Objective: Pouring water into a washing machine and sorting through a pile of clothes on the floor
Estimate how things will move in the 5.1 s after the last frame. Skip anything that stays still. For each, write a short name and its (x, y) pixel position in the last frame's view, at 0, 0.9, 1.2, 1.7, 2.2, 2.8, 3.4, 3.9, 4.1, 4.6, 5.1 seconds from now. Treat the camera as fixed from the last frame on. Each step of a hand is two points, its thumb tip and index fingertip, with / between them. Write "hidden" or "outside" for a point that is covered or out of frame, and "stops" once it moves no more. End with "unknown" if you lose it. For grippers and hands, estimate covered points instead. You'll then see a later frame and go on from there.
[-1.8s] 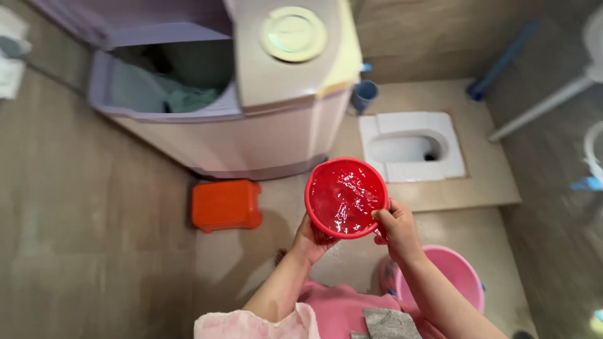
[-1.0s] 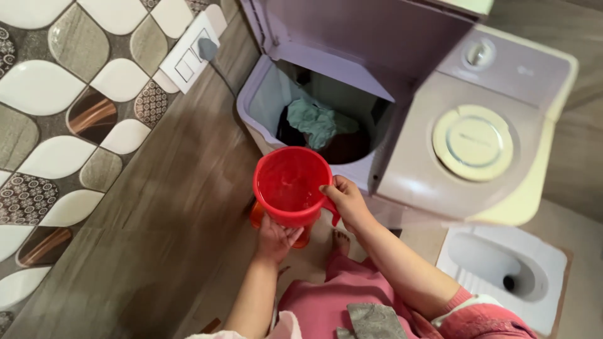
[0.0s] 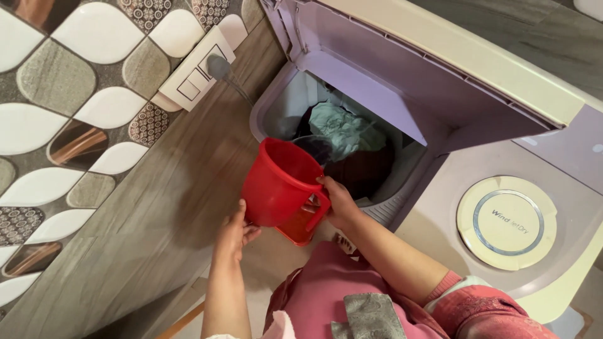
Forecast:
red plastic mug: (282, 184) (288, 169) (298, 164) (295, 166) (318, 224) outside outside outside outside outside outside
left hand: (244, 197)/(248, 211) (263, 170)/(249, 190) (276, 161)/(257, 181) (270, 169)/(254, 187) (267, 231)/(274, 218) outside outside outside outside outside outside
right hand: (315, 179)/(312, 187) (325, 181)/(324, 192) (325, 183)/(323, 190) (326, 178)/(323, 187) (342, 257)/(348, 240) outside outside outside outside outside outside

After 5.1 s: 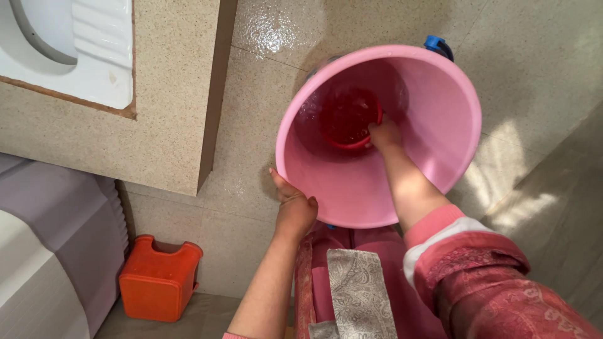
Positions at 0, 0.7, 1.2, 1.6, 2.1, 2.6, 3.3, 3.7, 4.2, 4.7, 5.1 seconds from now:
red plastic mug: (351, 119) (388, 142) outside outside outside outside outside outside outside outside outside
pink plastic bucket: (378, 137) (380, 155) stops
left hand: (314, 201)/(270, 172) (295, 230)/(287, 205) (275, 338)/(271, 300) outside outside outside outside outside outside outside outside
right hand: (366, 123)/(370, 121) (424, 150)/(423, 137) outside unknown

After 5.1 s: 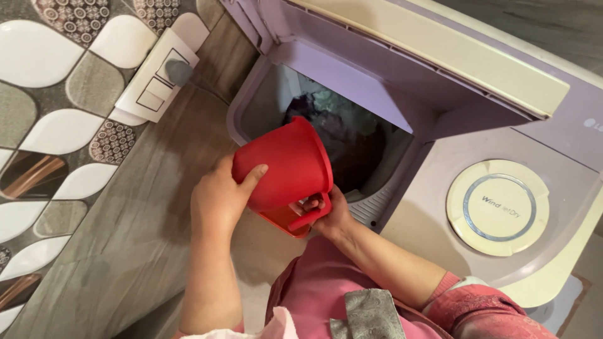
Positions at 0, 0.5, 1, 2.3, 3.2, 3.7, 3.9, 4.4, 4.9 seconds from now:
red plastic mug: (285, 167) (299, 173) (315, 236) outside outside outside outside outside outside
left hand: (268, 164)/(236, 157) (283, 172)/(252, 156) (272, 263)/(264, 220) outside outside outside outside outside outside
right hand: (324, 184)/(322, 196) (331, 192)/(328, 208) (351, 265)/(345, 242) outside outside outside outside outside outside

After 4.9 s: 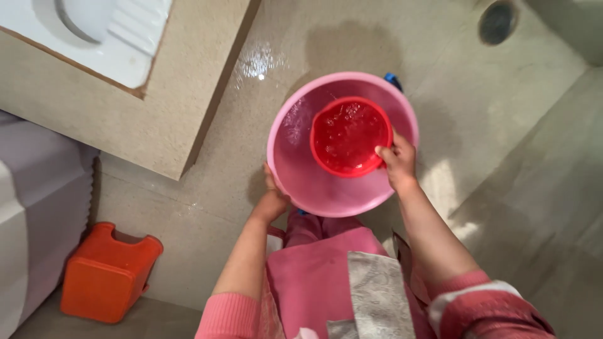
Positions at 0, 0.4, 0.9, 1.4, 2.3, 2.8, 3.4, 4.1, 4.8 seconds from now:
red plastic mug: (351, 137) (392, 225) outside outside outside outside outside outside outside
pink plastic bucket: (342, 144) (349, 158) stops
left hand: (291, 198)/(262, 163) (291, 237)/(284, 216) outside/(257, 337) outside outside outside outside outside outside
right hand: (377, 147)/(381, 131) (443, 240)/(452, 200) outside outside outside outside outside outside outside

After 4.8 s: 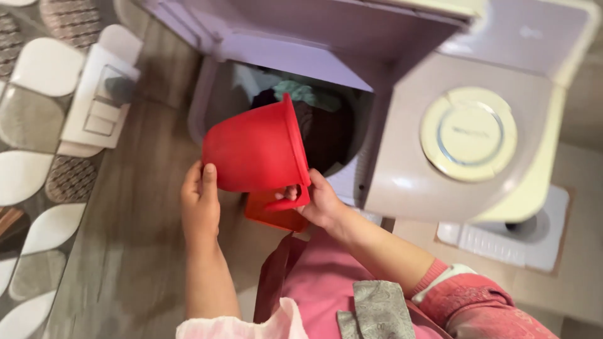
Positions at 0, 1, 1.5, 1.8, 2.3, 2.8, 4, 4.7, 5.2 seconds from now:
red plastic mug: (257, 149) outside outside outside outside outside outside outside outside
left hand: (210, 162)/(207, 154) outside/(453, 326) outside outside outside/(455, 329) outside/(457, 332) outside/(459, 329) outside outside
right hand: (300, 171)/(297, 182) outside outside outside outside outside outside outside outside

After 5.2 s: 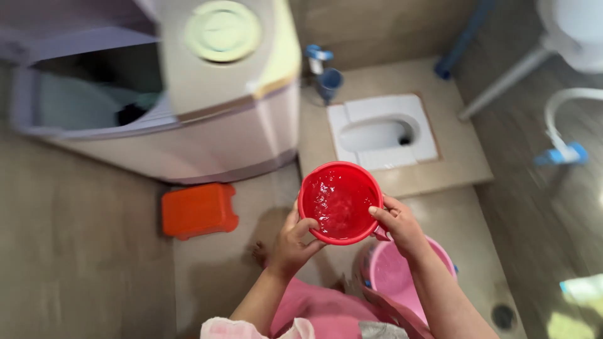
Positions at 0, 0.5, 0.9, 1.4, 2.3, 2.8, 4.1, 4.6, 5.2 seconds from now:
red plastic mug: (340, 203) (202, 154) (165, 130) (139, 116) (146, 103) (146, 123) (377, 259) (433, 288) (419, 273)
left hand: (331, 240)/(319, 231) (183, 192)/(163, 180) (122, 138)/(113, 136) (89, 104)/(98, 112) (103, 105)/(127, 121) (124, 152)/(115, 141) (354, 237)/(350, 233) (409, 267)/(405, 265) (381, 242)/(372, 229)
right hand: (369, 209)/(366, 202) (250, 148)/(244, 145) (228, 129)/(219, 134) (189, 109)/(182, 116) (158, 67)/(159, 75) (190, 100)/(186, 110) (406, 281)/(400, 283) (460, 304)/(455, 301) (418, 284)/(416, 288)

